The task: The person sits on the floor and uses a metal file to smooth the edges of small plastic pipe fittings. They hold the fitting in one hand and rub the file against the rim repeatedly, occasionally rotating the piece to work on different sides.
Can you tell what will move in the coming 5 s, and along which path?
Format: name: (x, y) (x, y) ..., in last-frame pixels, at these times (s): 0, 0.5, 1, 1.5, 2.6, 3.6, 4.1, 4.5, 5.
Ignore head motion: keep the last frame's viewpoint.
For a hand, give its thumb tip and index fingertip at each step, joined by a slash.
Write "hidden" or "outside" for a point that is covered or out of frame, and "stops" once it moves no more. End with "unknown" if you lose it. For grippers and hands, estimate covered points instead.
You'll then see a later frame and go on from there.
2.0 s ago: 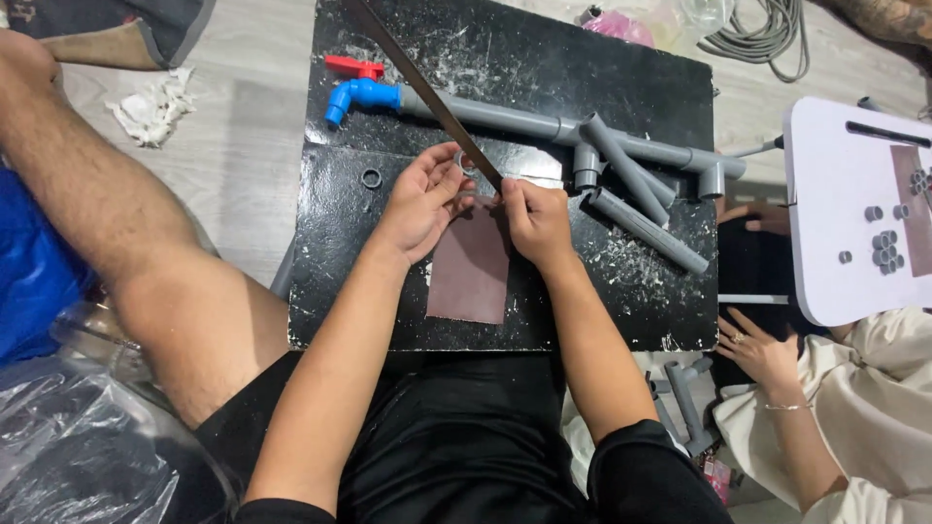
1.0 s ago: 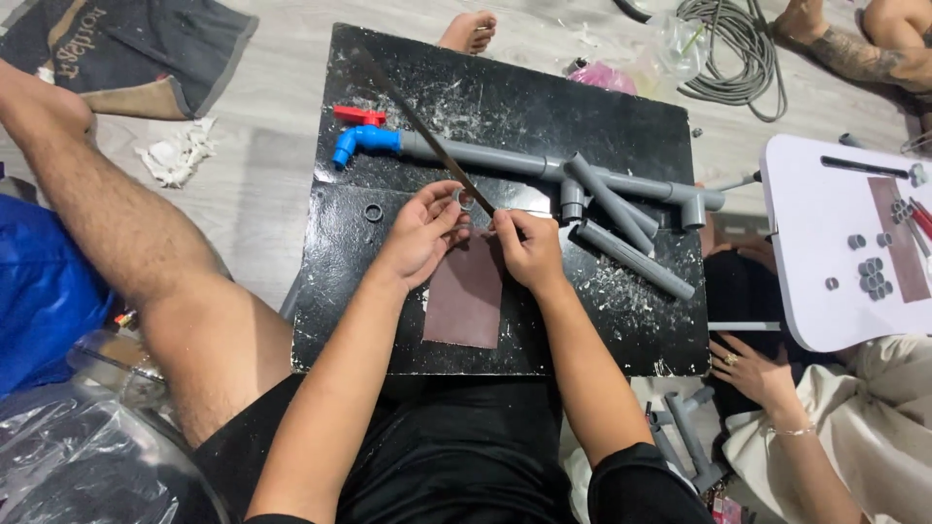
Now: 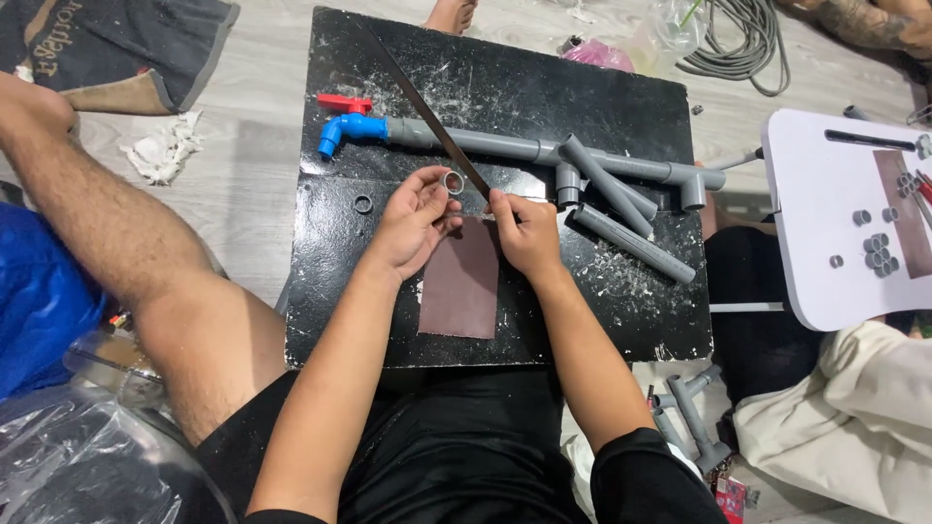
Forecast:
long metal file with dark handle: (435, 127) (430, 133) stops

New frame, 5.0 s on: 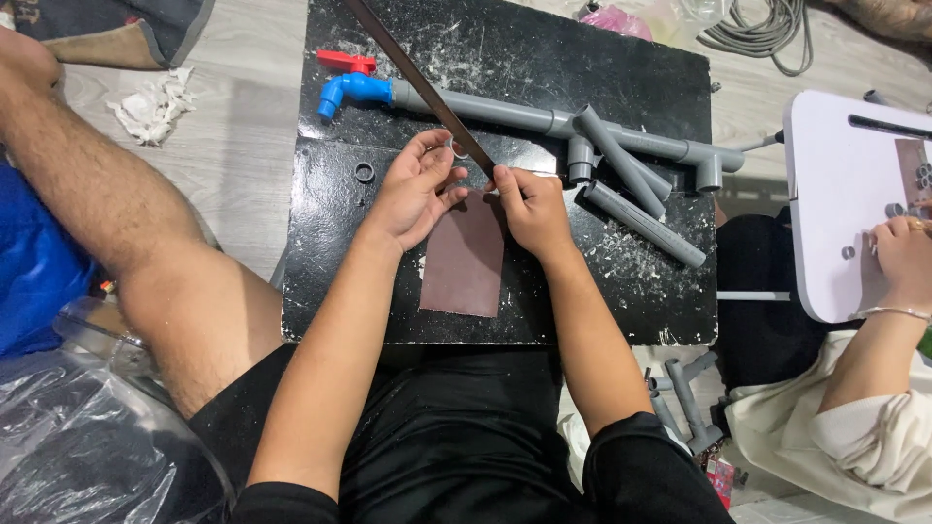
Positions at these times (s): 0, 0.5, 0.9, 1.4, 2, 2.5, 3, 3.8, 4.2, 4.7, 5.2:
long metal file with dark handle: (434, 102) (435, 102) (437, 103) (440, 104) (438, 103) (748, 148) (732, 217) (765, 194) (784, 173) (776, 112) (671, 100)
right hand: (497, 164)/(488, 193) (495, 162)/(494, 203) (496, 162)/(497, 203) (495, 164)/(489, 193) (495, 164)/(489, 191) (710, 160)/(675, 176) (723, 184)/(709, 175) (733, 173)/(707, 164) (727, 159)/(702, 158) (719, 159)/(675, 141) (668, 139)/(619, 151)

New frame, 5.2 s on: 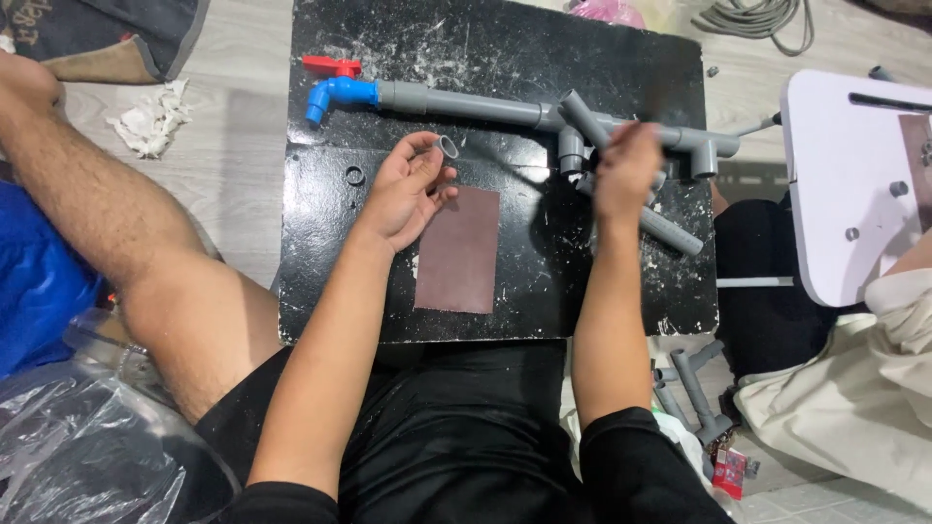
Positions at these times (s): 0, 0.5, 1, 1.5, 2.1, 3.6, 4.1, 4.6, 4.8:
long metal file with dark handle: (660, 90) (690, 96) (565, 79) (416, 117) (428, 112) stops
right hand: (659, 130)/(609, 144) (673, 133)/(628, 153) (572, 139)/(548, 164) (482, 174)/(492, 197) (489, 173)/(497, 193) (483, 169)/(489, 195) stops

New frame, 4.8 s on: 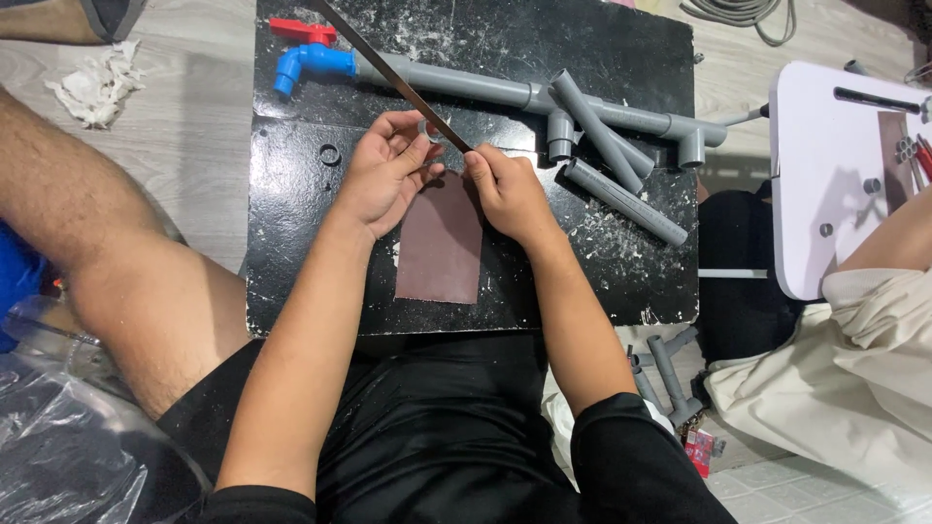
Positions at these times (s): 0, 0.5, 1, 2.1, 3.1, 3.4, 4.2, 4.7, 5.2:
long metal file with dark handle: (406, 89) (405, 90) (405, 91) (406, 91) (406, 91) (406, 90) (407, 91) (425, 94) (396, 91)
right hand: (470, 152)/(473, 180) (466, 150)/(472, 179) (467, 150)/(471, 179) (467, 150)/(471, 178) (469, 151)/(471, 178) (469, 150)/(472, 179) (467, 150)/(470, 177) (487, 144)/(464, 164) (460, 154)/(463, 155)

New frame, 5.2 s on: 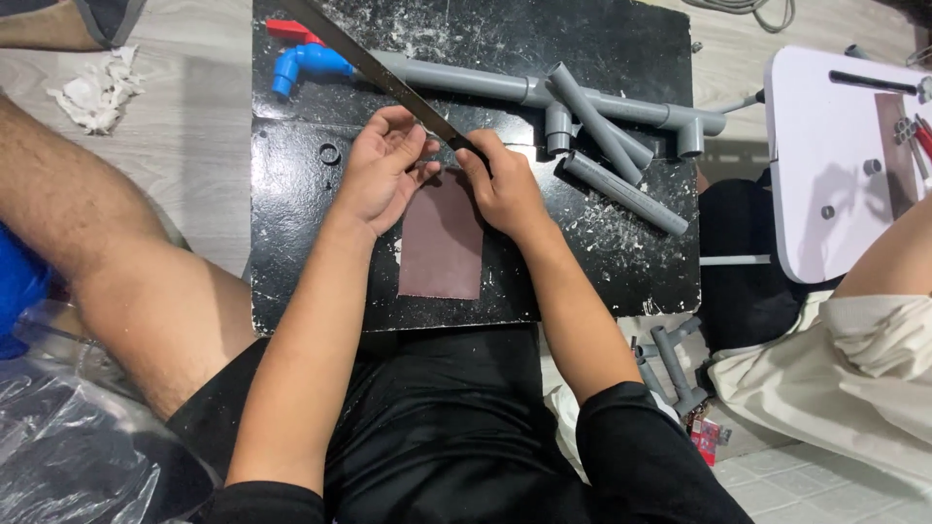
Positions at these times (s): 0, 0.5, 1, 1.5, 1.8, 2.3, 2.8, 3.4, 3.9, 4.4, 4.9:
long metal file with dark handle: (395, 87) (402, 80) (388, 85) (398, 87) (389, 89) (379, 89) (387, 86) (399, 79) (393, 99) (417, 86) (412, 90)

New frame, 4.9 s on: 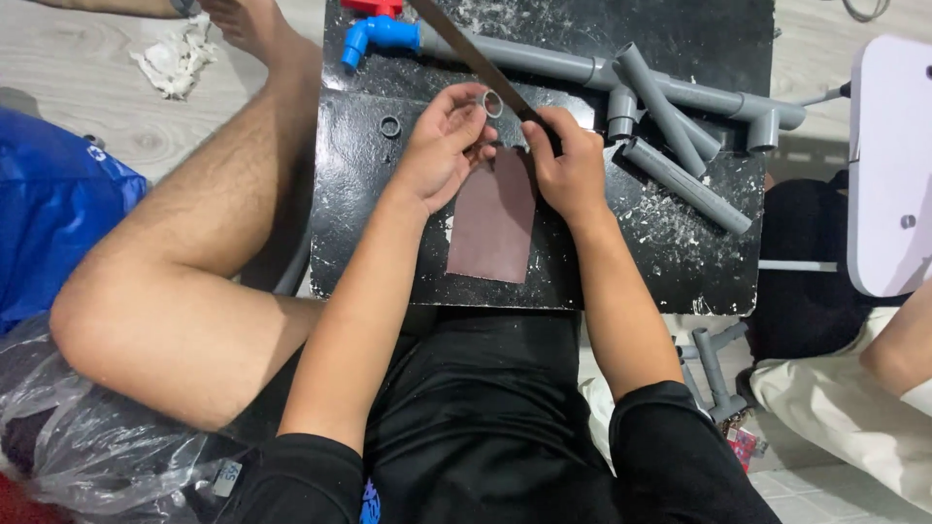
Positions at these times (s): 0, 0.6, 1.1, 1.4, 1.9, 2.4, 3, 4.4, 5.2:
long metal file with dark handle: (479, 65) (477, 67) (482, 66) (475, 65) (471, 65) (460, 65) (499, 55) (497, 63) (495, 64)
left hand: (485, 115)/(485, 92) (483, 112)/(483, 93) (484, 113)/(487, 93) (478, 107)/(485, 94) (467, 94)/(489, 104) (471, 95)/(494, 107) (485, 114)/(489, 96) stops

